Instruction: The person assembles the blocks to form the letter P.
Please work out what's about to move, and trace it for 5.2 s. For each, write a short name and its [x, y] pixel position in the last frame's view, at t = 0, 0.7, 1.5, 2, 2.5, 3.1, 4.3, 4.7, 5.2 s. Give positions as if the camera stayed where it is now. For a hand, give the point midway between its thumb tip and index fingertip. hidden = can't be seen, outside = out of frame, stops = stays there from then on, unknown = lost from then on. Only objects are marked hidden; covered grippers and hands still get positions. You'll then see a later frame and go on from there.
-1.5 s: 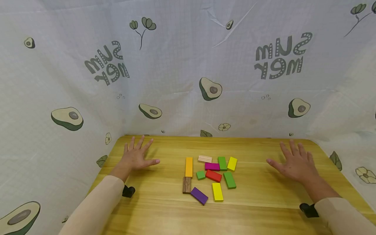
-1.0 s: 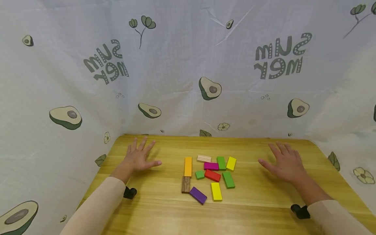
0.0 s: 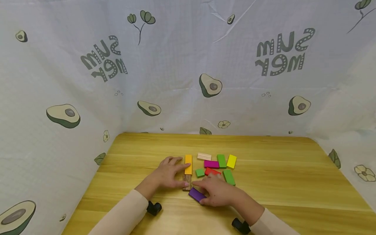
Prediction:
orange block: [189, 164] [187, 165] [184, 173] stops
dark brown wooden block: [187, 182] [187, 183] [183, 193] stops
purple block: [197, 195] [197, 200] [188, 155] [186, 156] stops
red block: [213, 172] [213, 172] [213, 172] [213, 172] [213, 172] [213, 172] [205, 171] [191, 148] [187, 144]
left hand: [197, 175] [196, 176] [193, 185] [192, 185] [192, 177] stops
right hand: [202, 197] [201, 203] [194, 157] [193, 155] [192, 156] [213, 163] [212, 175] [198, 152] [194, 146]

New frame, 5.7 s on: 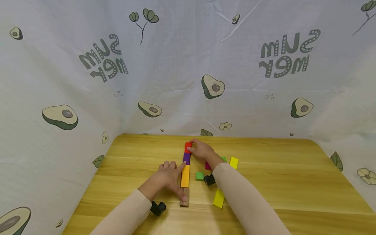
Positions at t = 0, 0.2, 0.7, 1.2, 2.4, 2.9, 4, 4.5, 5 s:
magenta block: [208, 166] [208, 166] [208, 166] [212, 166] [189, 217] [184, 216] stops
pale wooden block: [205, 159] [205, 159] [205, 159] [205, 159] [205, 159] [205, 159] [206, 159] [199, 148] [197, 141]
right hand: [195, 146] [194, 146] [196, 143] [216, 160] [196, 219] [192, 223] [218, 159] [211, 149] [208, 143]

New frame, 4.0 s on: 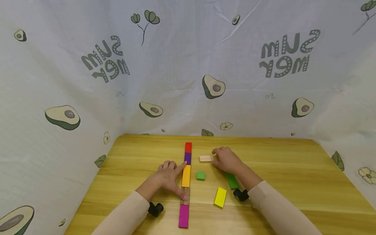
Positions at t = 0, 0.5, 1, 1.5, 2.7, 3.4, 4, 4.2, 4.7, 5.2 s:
pale wooden block: [207, 159] [200, 148] [198, 141] stops
long green block: [224, 163] [224, 163] hidden hidden [222, 156] [211, 141] stops
right hand: [219, 159] [212, 149] [209, 143] [209, 142] [232, 155] [223, 143] [222, 142] [221, 143] [222, 141] [241, 151]

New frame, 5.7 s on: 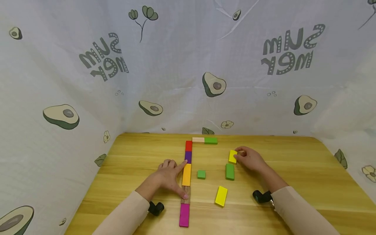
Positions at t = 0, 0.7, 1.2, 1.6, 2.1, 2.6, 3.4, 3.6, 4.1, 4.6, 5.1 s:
yellow block: [233, 157] [222, 149] stops
small green square block: [201, 174] [201, 174] [201, 174] [201, 174] [198, 165] [195, 164] stops
long green block: [230, 172] [230, 172] [230, 172] [230, 172] [230, 172] [230, 172] [231, 175] [229, 174] [208, 165] stops
right hand: [243, 155] [230, 145] [231, 144] [217, 163] [206, 168] [202, 166] [240, 171] [239, 174] [220, 168] stops

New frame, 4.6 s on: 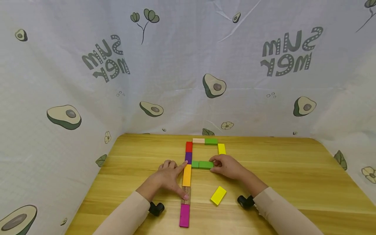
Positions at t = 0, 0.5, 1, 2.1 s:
yellow block: [219, 196] [219, 196] [218, 195] [221, 163]
right hand: [217, 168] [218, 169] [228, 203] [233, 168]

